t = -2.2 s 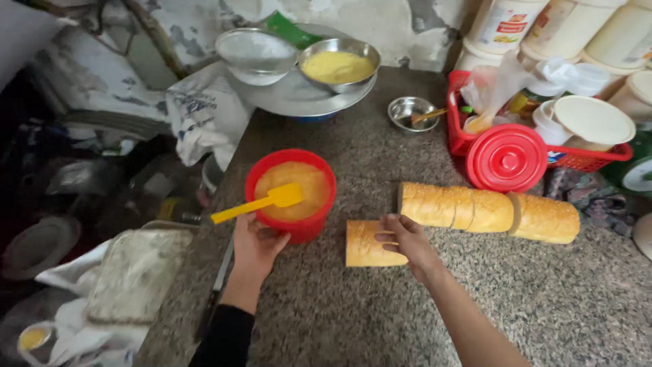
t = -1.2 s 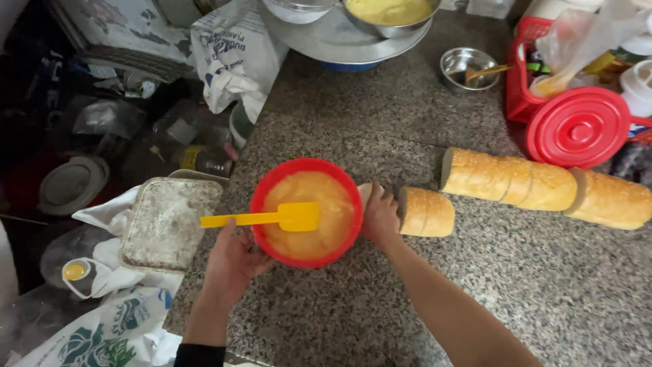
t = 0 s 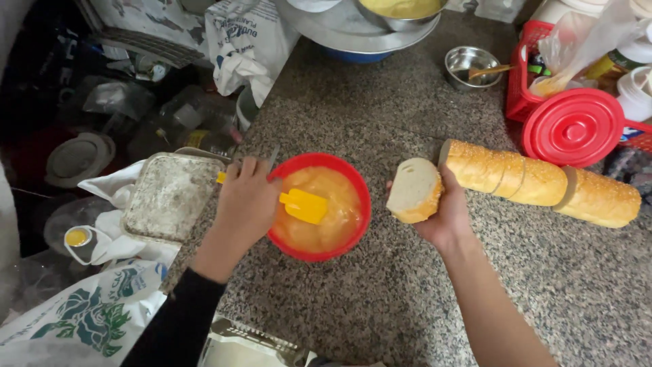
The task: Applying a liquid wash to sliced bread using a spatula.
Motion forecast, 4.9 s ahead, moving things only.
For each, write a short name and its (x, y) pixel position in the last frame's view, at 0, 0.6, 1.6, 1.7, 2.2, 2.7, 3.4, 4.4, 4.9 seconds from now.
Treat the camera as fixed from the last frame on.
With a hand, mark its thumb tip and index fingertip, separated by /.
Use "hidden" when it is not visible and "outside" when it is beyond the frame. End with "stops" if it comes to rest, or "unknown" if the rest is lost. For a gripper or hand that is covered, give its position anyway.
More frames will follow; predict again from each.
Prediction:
yellow spatula: (275, 196) (279, 195) (302, 206) (309, 196) (336, 210) (349, 190) (360, 203) (293, 201) (306, 200)
sesame bread slice: (415, 191) (416, 212) (407, 226) (408, 225) (428, 229) (418, 240) (438, 234) (425, 220) (420, 219)
left hand: (275, 193)/(273, 185) (289, 200)/(287, 191) (312, 204)/(309, 202) (319, 202)/(318, 191) (346, 225)/(352, 209) (374, 199)/(363, 191) (380, 204)/(368, 196) (316, 197)/(304, 202) (324, 201)/(313, 205)
right hand: (445, 165)/(408, 164) (445, 191)/(413, 186) (436, 201)/(404, 200) (435, 201)/(402, 198) (451, 200)/(415, 195) (437, 200)/(401, 198) (462, 194)/(420, 191) (452, 191)/(410, 188) (445, 199)/(407, 195)

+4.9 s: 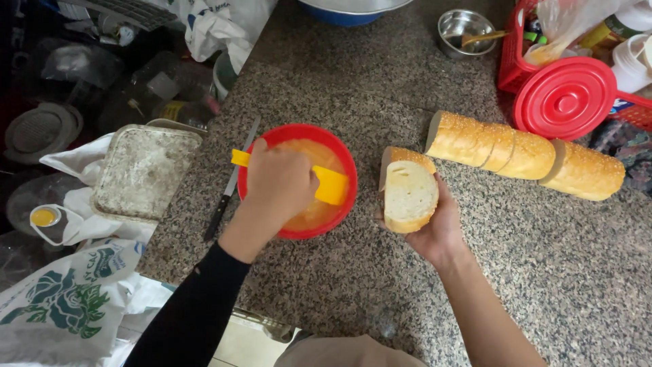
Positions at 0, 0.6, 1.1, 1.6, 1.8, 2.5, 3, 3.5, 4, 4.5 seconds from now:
yellow spatula: (291, 174) (336, 171) (354, 190) (382, 165) (386, 191) (368, 199) (361, 191) (391, 188) (414, 211) (355, 187)
sesame bread slice: (411, 196) (399, 188) (399, 197) (400, 220) (412, 219) (430, 201) (447, 204) (480, 222) (481, 250) (467, 233)
left hand: (310, 176)/(299, 180) (352, 189)/(351, 169) (376, 205)/(362, 190) (408, 194)/(399, 176) (411, 205)/(398, 190) (395, 206)/(375, 195) (393, 199)/(375, 193) (420, 190)/(396, 187) (440, 215)/(421, 209) (381, 187)/(366, 179)
right hand: (437, 175)/(398, 170) (436, 168)/(400, 159) (424, 165)/(385, 175) (412, 179)/(383, 189) (419, 177)/(387, 189) (459, 166)/(416, 163) (480, 169)/(434, 169) (517, 194)/(476, 190) (470, 263)/(514, 242) (450, 246)/(497, 209)

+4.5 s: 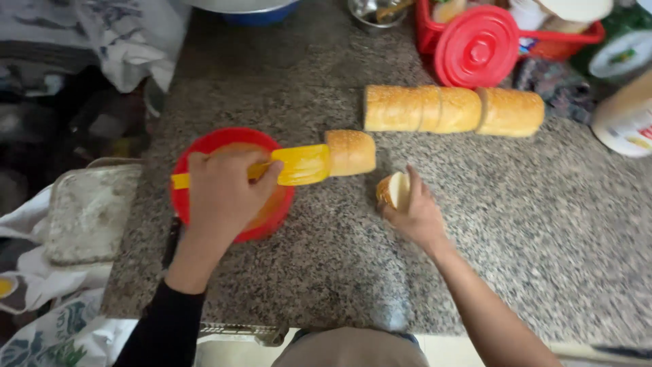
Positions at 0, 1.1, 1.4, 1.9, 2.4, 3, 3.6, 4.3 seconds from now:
yellow spatula: (254, 171) (208, 178) (206, 182) (250, 163) (225, 156) (226, 167) (209, 178) (201, 181)
sesame bread slice: (393, 192) (323, 178) (323, 175) (326, 176) (336, 176) (343, 171) (326, 171) (321, 172)
left hand: (278, 166)/(265, 162) (227, 173)/(219, 181) (220, 175)/(216, 174) (262, 180)/(263, 154) (253, 148)/(238, 150) (250, 159)/(240, 158) (225, 177)/(223, 185) (220, 172)/(213, 179)
right hand: (382, 208)/(414, 163) (340, 145)/(316, 152) (341, 144)/(316, 149) (345, 142)/(313, 146) (354, 139)/(321, 145) (363, 132)/(326, 138) (346, 143)/(315, 145) (343, 145)/(314, 150)

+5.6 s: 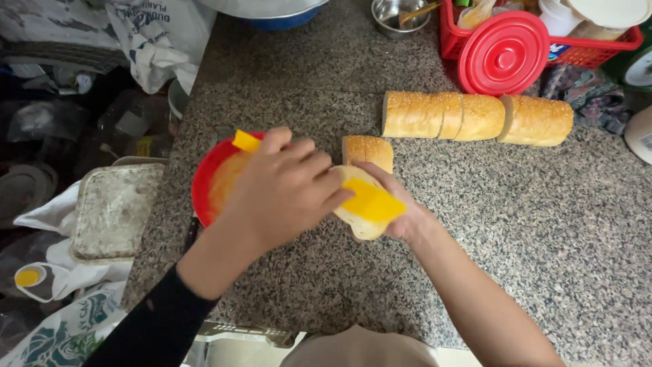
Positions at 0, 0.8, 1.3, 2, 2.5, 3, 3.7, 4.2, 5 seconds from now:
yellow spatula: (322, 177) (281, 190) (322, 192) (322, 193) (328, 192) (269, 184) (198, 174) (228, 182) (227, 180)
sesame bread slice: (362, 203) (391, 184) (405, 186) (430, 183) (418, 182) (426, 182) stops
sesame bread slice: (354, 149) (354, 149) (354, 149) (354, 149) (354, 149) (354, 149) (324, 154) (343, 148) (348, 179)
left hand: (346, 186)/(329, 176) (314, 189)/(298, 185) (343, 186)/(322, 191) (344, 188)/(326, 191) (350, 183)/(331, 189) (291, 181)/(273, 173) (219, 169)/(207, 166) (243, 179)/(237, 186) (240, 176)/(239, 174)
right hand: (361, 163)/(336, 178) (407, 146)/(373, 160) (427, 153)/(390, 156) (448, 159)/(442, 161) (435, 155)/(435, 155) (383, 153)/(392, 146) (306, 165)/(339, 133) (334, 141)/(360, 120) (369, 149)/(339, 152)

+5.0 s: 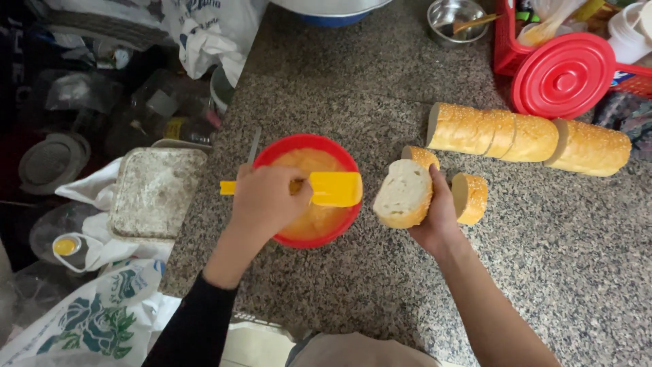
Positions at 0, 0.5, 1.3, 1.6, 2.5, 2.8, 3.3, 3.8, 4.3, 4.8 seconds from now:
yellow spatula: (293, 188) (335, 174) (307, 162) (291, 180) (300, 190) (292, 193) (314, 205) (338, 159) (344, 208) (332, 212)
sesame bread slice: (403, 194) (391, 192) (392, 200) (394, 197) (406, 191) (402, 189) (405, 181) (383, 220) (401, 209) (435, 205)
left hand: (308, 185)/(304, 182) (345, 189)/(346, 166) (332, 159)/(313, 169) (313, 175)/(300, 174) (316, 188)/(309, 196) (309, 188)/(303, 191) (324, 218)/(328, 196) (367, 176)/(350, 166) (366, 211)/(347, 199) (357, 210)/(342, 202)
right hand: (434, 167)/(399, 167) (421, 156)/(382, 159) (418, 161)/(381, 163) (420, 160)/(400, 162) (436, 170)/(403, 165) (436, 167)/(402, 160) (437, 156)/(400, 153) (393, 179)/(365, 183) (422, 169)/(386, 177) (463, 167)/(422, 168)

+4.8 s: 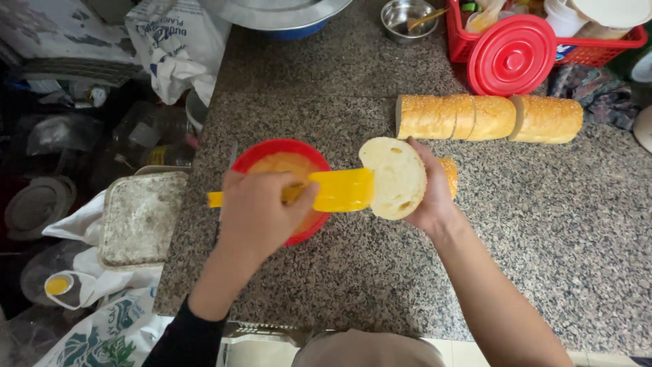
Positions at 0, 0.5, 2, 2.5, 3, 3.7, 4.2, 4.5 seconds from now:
yellow spatula: (293, 194) (302, 198) (259, 186) (272, 186) (260, 183) (267, 174) (288, 168) (273, 154)
sesame bread slice: (394, 178) (406, 176) (374, 191) (372, 187) (370, 183) (370, 178) (362, 189) (366, 187)
left hand: (316, 188)/(303, 184) (325, 199)/(313, 193) (276, 183)/(267, 189) (285, 184)/(282, 192) (275, 178)/(269, 175) (280, 188)/(280, 169) (303, 162)/(289, 161) (293, 150)/(280, 153)
right hand: (414, 140)/(379, 146) (431, 141)/(393, 143) (369, 184)/(388, 158) (396, 156)/(368, 161) (391, 155)/(362, 157) (393, 149)/(362, 151) (378, 146)/(349, 146) (380, 148)/(354, 150)

